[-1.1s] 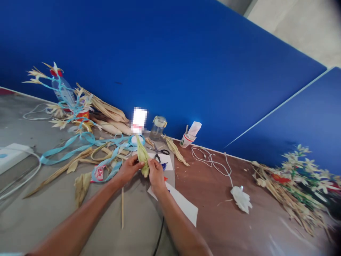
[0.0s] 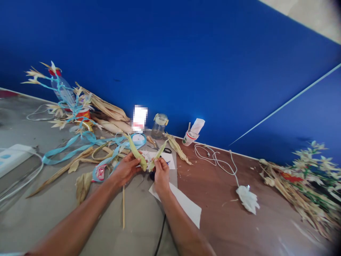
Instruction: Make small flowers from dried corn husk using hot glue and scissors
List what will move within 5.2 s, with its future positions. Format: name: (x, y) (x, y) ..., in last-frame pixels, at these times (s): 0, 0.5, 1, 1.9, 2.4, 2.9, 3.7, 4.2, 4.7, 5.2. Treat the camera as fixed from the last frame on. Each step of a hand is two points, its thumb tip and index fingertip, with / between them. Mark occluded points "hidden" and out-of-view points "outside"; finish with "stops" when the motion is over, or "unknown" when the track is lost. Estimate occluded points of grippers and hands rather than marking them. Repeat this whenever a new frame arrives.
wide pale green corn husk: (136, 152) (124, 149) (122, 146) (117, 149) stops
narrow pale green corn husk strip: (157, 156) (165, 154) (157, 155) (148, 160) (142, 162) (144, 158) (144, 163) (143, 164) (139, 161) (132, 157)
left hand: (142, 159)/(141, 154) (132, 150)/(131, 149) (134, 152)/(123, 140) (145, 159)/(143, 162) (143, 159)/(142, 161) (145, 159)/(146, 163) (146, 162)/(145, 165) (143, 158)/(141, 161) (140, 157)/(139, 159) (138, 155)/(136, 154)
right hand: (156, 158)/(154, 162) (162, 157)/(159, 160) (154, 158)/(153, 161) (150, 161)/(148, 167) (145, 165)/(143, 165) (150, 163)/(149, 162) (150, 167)/(147, 164) (153, 163)/(152, 163) (160, 166)/(158, 170) (170, 167)/(167, 168)

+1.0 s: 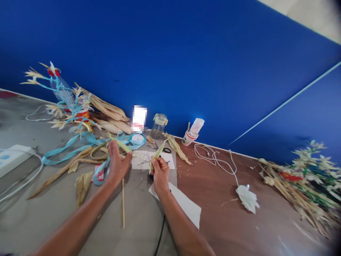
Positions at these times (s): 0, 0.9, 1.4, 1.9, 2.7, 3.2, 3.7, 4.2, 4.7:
narrow pale green corn husk strip: (157, 155) (148, 160) (142, 162) (144, 159) (144, 163) (143, 164) (139, 161) (132, 157) (131, 157)
left hand: (133, 152)/(123, 140) (144, 159)/(143, 162) (143, 159)/(142, 161) (145, 159)/(145, 163) (146, 162)/(145, 165) (142, 158)/(140, 161) (140, 157)/(139, 159) (138, 155)/(136, 154) (136, 154)/(135, 154)
right hand: (154, 158)/(153, 161) (150, 161)/(147, 167) (144, 165)/(143, 165) (150, 163)/(149, 162) (150, 167)/(147, 164) (153, 163)/(151, 163) (159, 166)/(158, 170) (169, 167)/(167, 168) (161, 155)/(160, 151)

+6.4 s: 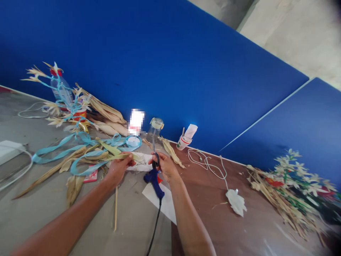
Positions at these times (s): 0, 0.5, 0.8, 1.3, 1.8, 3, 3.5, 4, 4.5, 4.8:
black-handled scissors: (155, 156) (151, 158) (151, 159) (141, 172) (139, 174) (148, 158) (154, 156) (149, 159) (152, 157) (163, 151)
narrow pale green corn husk strip: (128, 156) (134, 164) (125, 155) (127, 153) (126, 155) (142, 162) (148, 157) (147, 153) (138, 160) (142, 156)
left hand: (133, 155)/(132, 155) (140, 163)/(140, 164) (131, 153)/(131, 154) (133, 153)/(129, 151) (133, 154)/(129, 154) (143, 172)/(146, 165) (145, 168)/(142, 170) (143, 163)/(141, 166) (141, 160)/(140, 167) (139, 158)/(139, 163)
right hand: (152, 155)/(151, 155) (147, 159)/(146, 155) (150, 159)/(148, 156) (137, 174)/(137, 169) (134, 177)/(135, 171) (143, 162)/(147, 154) (149, 158)/(154, 153) (144, 161)/(148, 154) (147, 160)/(151, 153) (158, 154)/(159, 148)

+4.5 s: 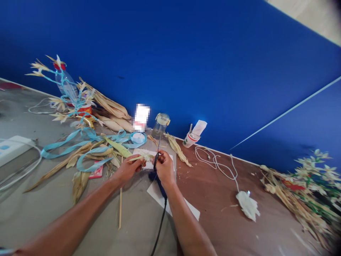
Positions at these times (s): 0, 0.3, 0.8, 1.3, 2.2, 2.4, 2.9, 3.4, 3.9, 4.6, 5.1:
black-handled scissors: (157, 154) (169, 149) (161, 182) (156, 155) (166, 156) (180, 149) (165, 168) (162, 173) (160, 170) (153, 169) (150, 167)
narrow pale green corn husk strip: (142, 158) (147, 153) (141, 159) (143, 158) (148, 155) (149, 154) (149, 154) (148, 152) (142, 154) (145, 150) (147, 151)
left hand: (145, 158)/(145, 166) (144, 156)/(143, 161) (141, 155)/(139, 162) (142, 156)/(142, 155) unknown
right hand: (152, 158)/(156, 151) (163, 153)/(165, 146) (174, 201)/(153, 187) (148, 162)/(155, 152) (168, 149)/(164, 153) (182, 147)/(175, 148) (172, 173)/(159, 171) (168, 178)/(157, 178) (165, 176)/(156, 177) (152, 174)/(149, 174) (150, 170)/(145, 172)

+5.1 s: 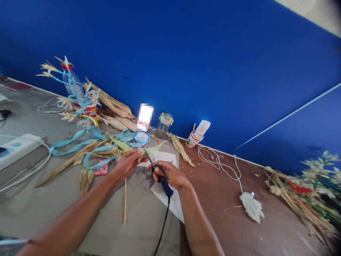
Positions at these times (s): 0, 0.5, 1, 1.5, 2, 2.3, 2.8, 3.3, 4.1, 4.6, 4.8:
black-handled scissors: (154, 166) (154, 166) (171, 151) (160, 155) (165, 154) (163, 159) (165, 168) (165, 170) (163, 169) (165, 169) (168, 169)
left hand: (143, 152)/(142, 157) (144, 152)/(143, 158) (146, 154)/(145, 161) (152, 165)/(151, 168) (151, 160)/(148, 163) (148, 156)/(146, 161) (147, 156)/(145, 162) (149, 159)/(147, 164) (150, 159)/(147, 164) (149, 159)/(147, 162) (149, 160)/(148, 161)
right hand: (154, 168)/(149, 170) (154, 167)/(151, 172) (167, 155)/(166, 149) (154, 159)/(158, 152) (159, 155)/(163, 150) (158, 164)/(159, 158) (167, 178)/(164, 171) (167, 181)/(163, 173) (169, 180)/(163, 176) (171, 180)/(164, 176) (171, 178)/(166, 172)

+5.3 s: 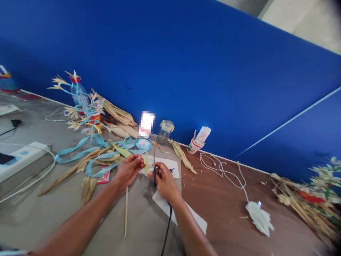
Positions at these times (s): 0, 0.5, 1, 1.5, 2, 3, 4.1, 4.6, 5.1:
black-handled scissors: (155, 167) (163, 160) (161, 160) (150, 168) (156, 165) (157, 164) (160, 162) (156, 163) (163, 161)
left hand: (144, 158)/(142, 157) (154, 169)/(154, 168) (150, 164)/(149, 165) (147, 161)/(147, 163) (150, 163)/(150, 164) (152, 168)/(153, 167) (149, 164)/(147, 164) (148, 162)/(149, 162) (150, 166)/(148, 167)
right hand: (150, 173)/(153, 164) (159, 165)/(163, 157) (155, 167)/(160, 157) (148, 175)/(149, 167) (150, 168)/(156, 159) (154, 168)/(157, 160) (154, 166)/(159, 158) (155, 170)/(155, 159) (159, 167)/(161, 157)

